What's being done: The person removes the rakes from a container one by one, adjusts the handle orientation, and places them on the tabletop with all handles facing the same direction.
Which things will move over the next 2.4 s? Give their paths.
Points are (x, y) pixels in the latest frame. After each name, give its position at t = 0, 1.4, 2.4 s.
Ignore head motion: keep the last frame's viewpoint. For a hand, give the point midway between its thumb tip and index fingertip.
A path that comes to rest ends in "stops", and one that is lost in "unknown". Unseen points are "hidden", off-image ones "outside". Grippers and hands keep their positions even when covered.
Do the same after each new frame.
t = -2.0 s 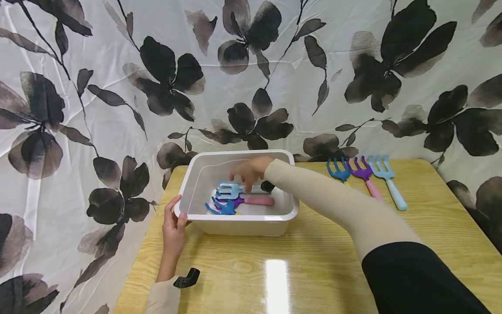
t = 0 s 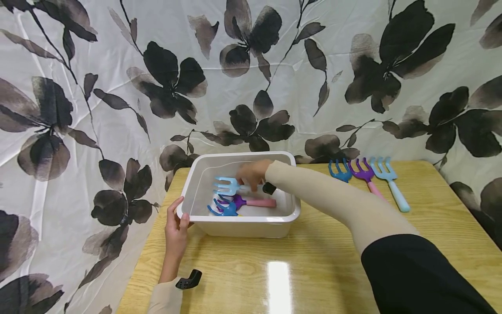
light blue toy rake: (242, 188) (275, 156) (366, 167)
right hand: (254, 189) (289, 160) (377, 174)

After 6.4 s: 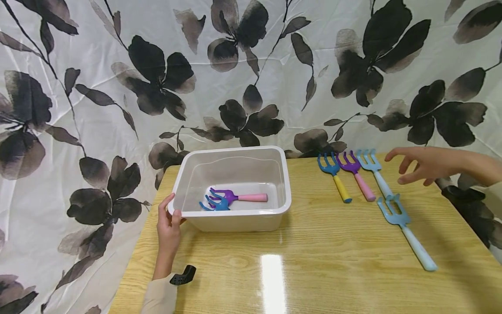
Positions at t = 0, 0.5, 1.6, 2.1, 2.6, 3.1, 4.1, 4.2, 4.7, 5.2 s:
blue toy rake with yellow handle: (229, 208) (229, 208) (229, 208) (229, 208) (229, 208) (227, 208) (228, 204) (229, 201) (225, 185) (229, 168)
right hand: (398, 172) (352, 146) (248, 161) (231, 185) (239, 206) (239, 213) (241, 206) (241, 204) (237, 188) (241, 173)

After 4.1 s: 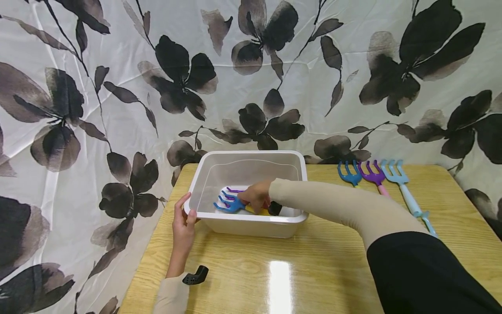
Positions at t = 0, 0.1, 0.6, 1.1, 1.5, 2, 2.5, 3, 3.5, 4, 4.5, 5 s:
blue toy rake with yellow handle: (246, 208) (246, 205) (244, 190) (248, 175) (262, 165) (295, 157) (332, 163) (367, 182) (398, 210) (415, 238) (418, 250) (416, 254)
right hand: (258, 211) (259, 209) (255, 193) (261, 180) (276, 171) (310, 164) (345, 170) (378, 190) (411, 217) (425, 247) (428, 261) (426, 265)

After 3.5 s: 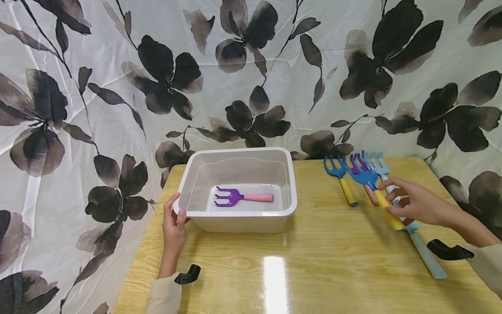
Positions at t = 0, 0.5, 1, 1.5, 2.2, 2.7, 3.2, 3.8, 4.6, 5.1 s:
blue toy rake with yellow handle: (376, 192) (393, 217) (396, 228) (395, 231) stops
right hand: (389, 200) (404, 227) (407, 240) (406, 244) (405, 246) (405, 237) (392, 194) (345, 153) (282, 140) (252, 156)

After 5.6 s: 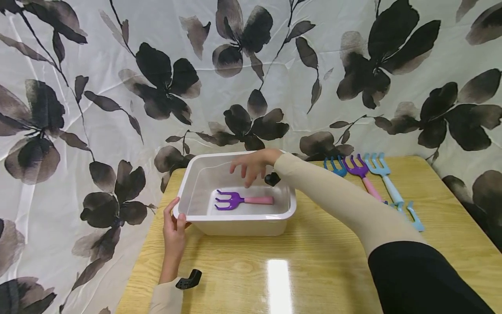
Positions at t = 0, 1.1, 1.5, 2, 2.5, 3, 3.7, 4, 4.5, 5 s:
purple toy rake with pink handle: (244, 200) (245, 200) (245, 200) (242, 198) (236, 184) (246, 168) (290, 146) (317, 149) (353, 176) (370, 198)
left hand: (186, 206) (187, 208) (186, 208) (186, 207) (186, 207) (186, 207) (188, 207) (187, 205) (194, 198) (208, 194)
right hand: (243, 180) (257, 201) (260, 200) (257, 198) (249, 186) (259, 172) (303, 153) (331, 157) (364, 185) (379, 208)

